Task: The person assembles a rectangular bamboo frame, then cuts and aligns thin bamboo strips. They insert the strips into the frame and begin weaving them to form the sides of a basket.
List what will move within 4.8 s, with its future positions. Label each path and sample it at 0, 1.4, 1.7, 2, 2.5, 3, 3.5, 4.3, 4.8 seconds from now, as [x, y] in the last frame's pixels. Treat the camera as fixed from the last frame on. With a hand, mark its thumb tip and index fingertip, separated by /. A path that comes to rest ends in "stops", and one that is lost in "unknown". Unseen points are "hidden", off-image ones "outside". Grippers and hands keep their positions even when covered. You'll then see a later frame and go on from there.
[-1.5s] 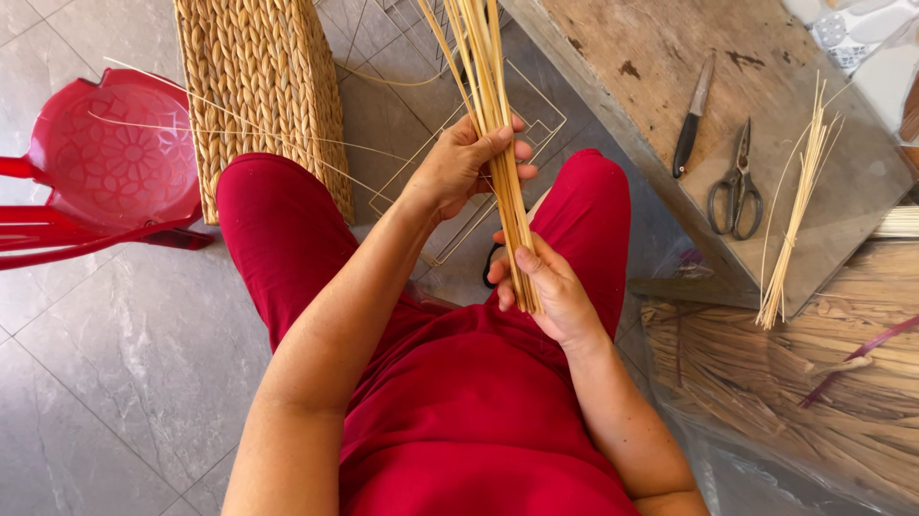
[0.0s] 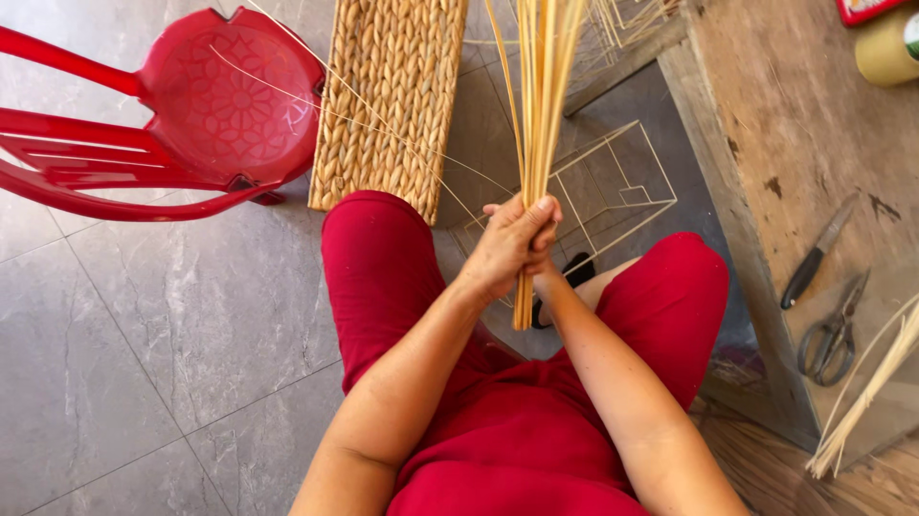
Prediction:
long bundle of bamboo strips: [541, 115] [531, 102] [534, 105] [536, 110] [529, 143] [530, 158] [530, 163] [545, 152] [549, 123]
single thin bamboo strip: [388, 126] [383, 155] [461, 201] [601, 255] [589, 213] [573, 160] [561, 159] [584, 144] [614, 120]
left hand: [544, 199]/[555, 219] [537, 194]/[546, 210] [537, 193]/[546, 210] [538, 191]/[547, 208] [534, 187]/[545, 204] [535, 182]/[548, 199] [535, 182]/[553, 198] [546, 186]/[557, 205] [529, 207]/[534, 214]
right hand: [497, 226]/[498, 220] [512, 242]/[498, 231] [611, 303]/[588, 280] [718, 365]/[692, 327] [779, 393]/[799, 340] [540, 241]/[542, 230] [528, 237]/[534, 227] [531, 235]/[544, 224] [555, 195]/[539, 185]

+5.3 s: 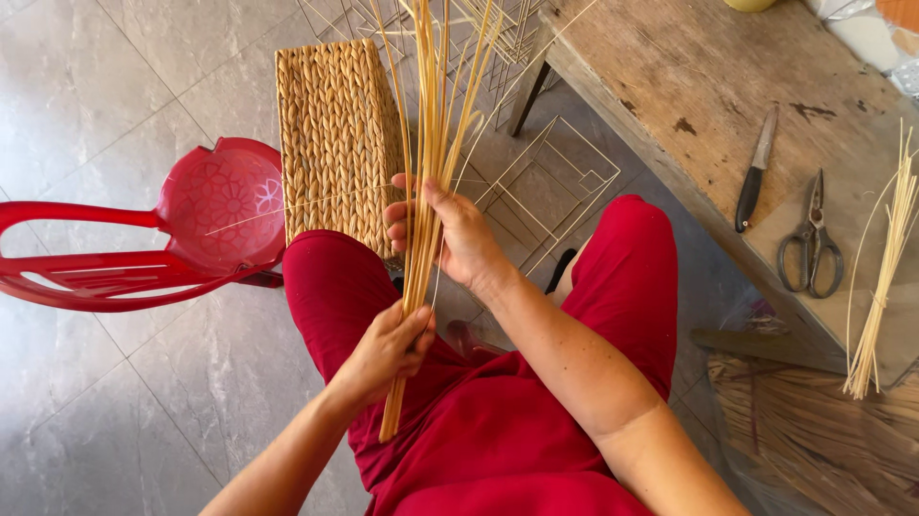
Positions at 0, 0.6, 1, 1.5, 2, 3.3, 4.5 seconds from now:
long bundle of bamboo strips: [429, 186] [422, 204] [410, 215] [392, 226] [402, 254] [454, 267] [637, 286]
left hand: [424, 309]/[429, 325] [389, 430]/[391, 447] [339, 453]/[345, 461] [294, 483]/[291, 485] [293, 504]/[287, 490] [465, 279]/[474, 301] [621, 311]/[603, 335]
right hand: [436, 178]/[399, 180] [436, 174]/[394, 170] [438, 128]/[389, 122] [420, 149]/[371, 146] [408, 230]/[383, 247] [439, 313]/[410, 334] outside

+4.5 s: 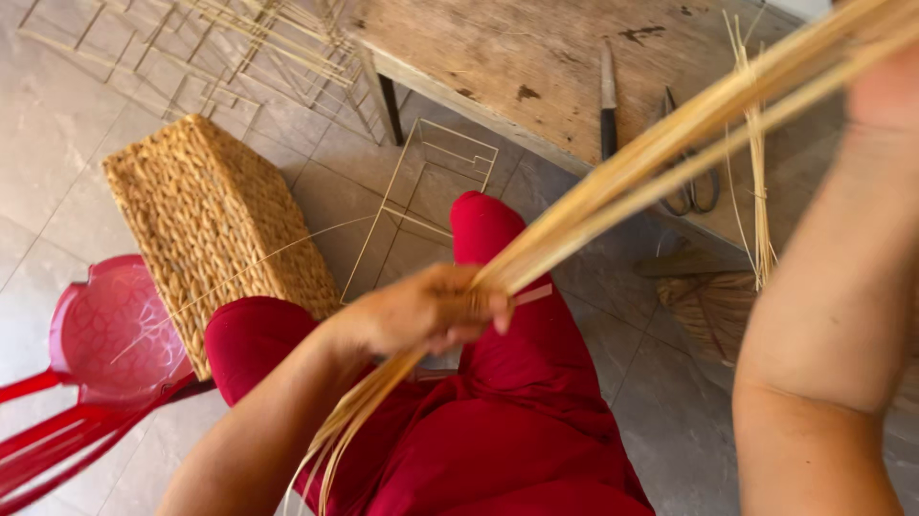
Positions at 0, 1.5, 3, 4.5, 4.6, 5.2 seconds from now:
long bundle of bamboo strips: [510, 269] [470, 222] [465, 231] [458, 245] stops
dark metal scissors: [681, 155] [584, 177] [567, 165] stops
left hand: [495, 305]/[492, 331] [510, 186]/[516, 197] [521, 177]/[525, 192] [514, 167]/[514, 172] stops
right hand: outside [591, 225]/[571, 215] [556, 208]/[549, 204] [549, 204]/[562, 212] [550, 205]/[561, 212] [542, 205]/[557, 205]

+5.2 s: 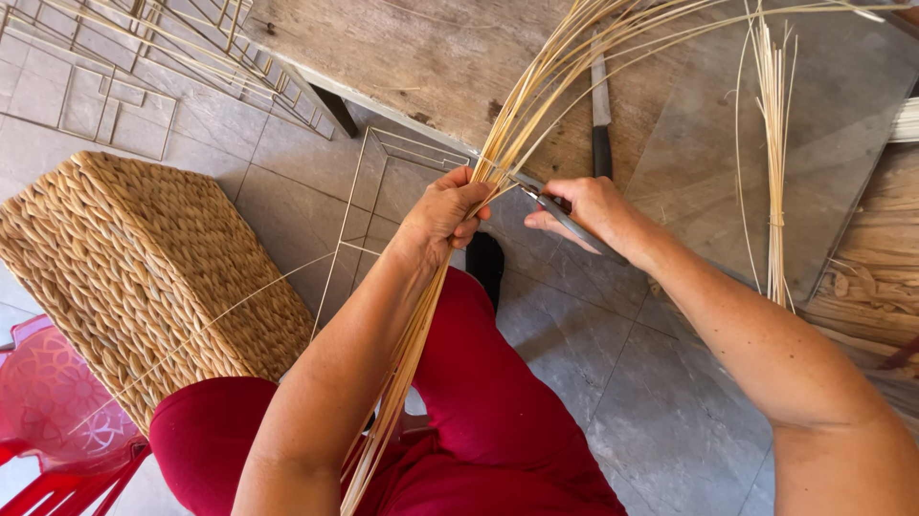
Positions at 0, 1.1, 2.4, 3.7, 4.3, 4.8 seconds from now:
long bundle of bamboo strips: [429, 294] [434, 299] [435, 299] [410, 336] [402, 350] [475, 368]
dark metal scissors: [553, 205] [556, 202] [554, 198] [582, 210] [708, 172] [723, 174]
left hand: [493, 184]/[487, 187] [495, 180]/[485, 184] [493, 182]/[494, 192] [486, 170]/[487, 190] [483, 161]/[492, 181] [629, 5]/[633, 41]
right hand: [527, 225]/[545, 216] [528, 219]/[545, 206] [526, 214]/[542, 209] [561, 235]/[573, 217] [700, 197]/[730, 149] outside/[352, 387]

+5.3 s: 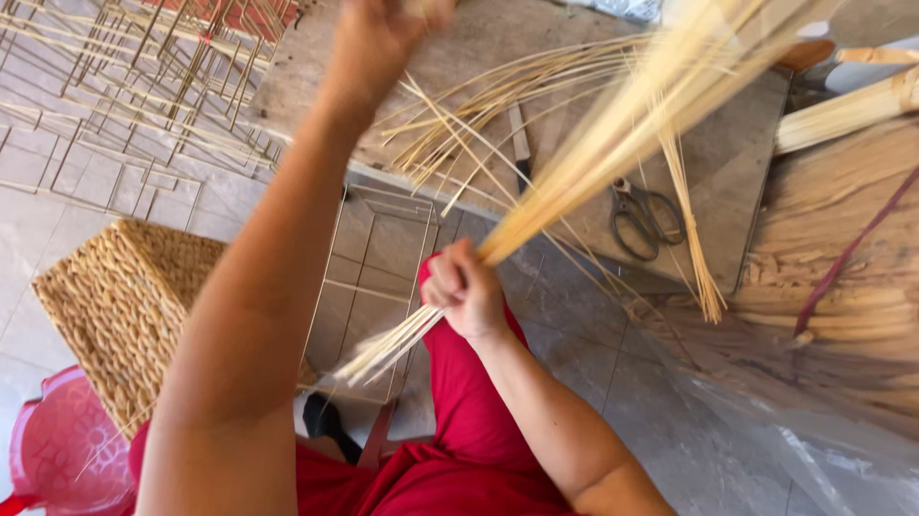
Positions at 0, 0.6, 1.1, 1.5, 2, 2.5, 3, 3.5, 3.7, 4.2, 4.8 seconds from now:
long bundle of bamboo strips: [603, 155] [668, 187] [663, 185] [668, 168] [667, 169] [635, 160] [656, 134] [624, 111] [587, 71] [477, 60] [432, 80]
thinner bunch of curved bamboo strips: [531, 79] [531, 79] [547, 81] [556, 82] [480, 58] [310, 30] [413, 8] [453, 82] [458, 129] [396, 146] [380, 170]
left hand: [451, 64]/[421, 20] [476, 209]/[460, 109] [466, 195]/[450, 125] [455, 151]/[447, 144] [399, 128]/[389, 123] [343, 124]/[365, 131] [419, 90]/[419, 87] [431, 182]/[437, 186] [425, 241]/[430, 245] [406, 282]/[416, 284] [405, 307]/[417, 313]
right hand: [463, 253]/[458, 295] [528, 231]/[506, 271] [528, 231]/[508, 272] [526, 231]/[508, 275] [525, 225]/[506, 266] [515, 216]/[490, 252] [518, 212]/[495, 247] [519, 176]/[487, 190] [499, 156]/[473, 158] [436, 181]/[433, 167] [405, 207]/[393, 193]

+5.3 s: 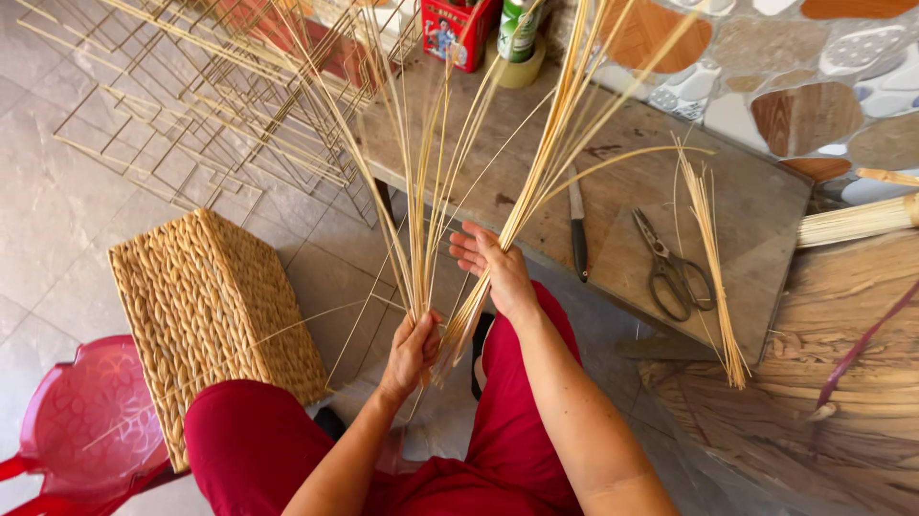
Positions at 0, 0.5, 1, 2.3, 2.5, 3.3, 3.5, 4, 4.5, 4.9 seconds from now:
long bundle of bamboo strips: [549, 158] [567, 128] outside outside outside [505, 157] [473, 216] [423, 278] [408, 298] [387, 326]
thinner bunch of curved bamboo strips: [427, 201] [492, 167] [576, 3] [535, 28] [508, 21] [444, 181] [427, 228] [391, 288] [382, 308] [361, 336]
left hand: [427, 316]/[438, 321] [461, 279]/[461, 286] [533, 125]/[532, 126] [518, 133]/[527, 139] [513, 134]/[521, 140] [435, 337]/[448, 338] [419, 382]/[433, 381] [388, 436]/[396, 444] [342, 482]/[355, 464] [337, 509]/[347, 495]
right hand: [483, 231]/[465, 223] [497, 206]/[475, 181] [573, 43]/[552, 23] [586, 57]/[570, 34] [587, 57]/[570, 33] [448, 249]/[426, 226] [431, 286]/[406, 263] [391, 334]/[369, 307] [379, 332]/[346, 309] [348, 393]/[326, 331]

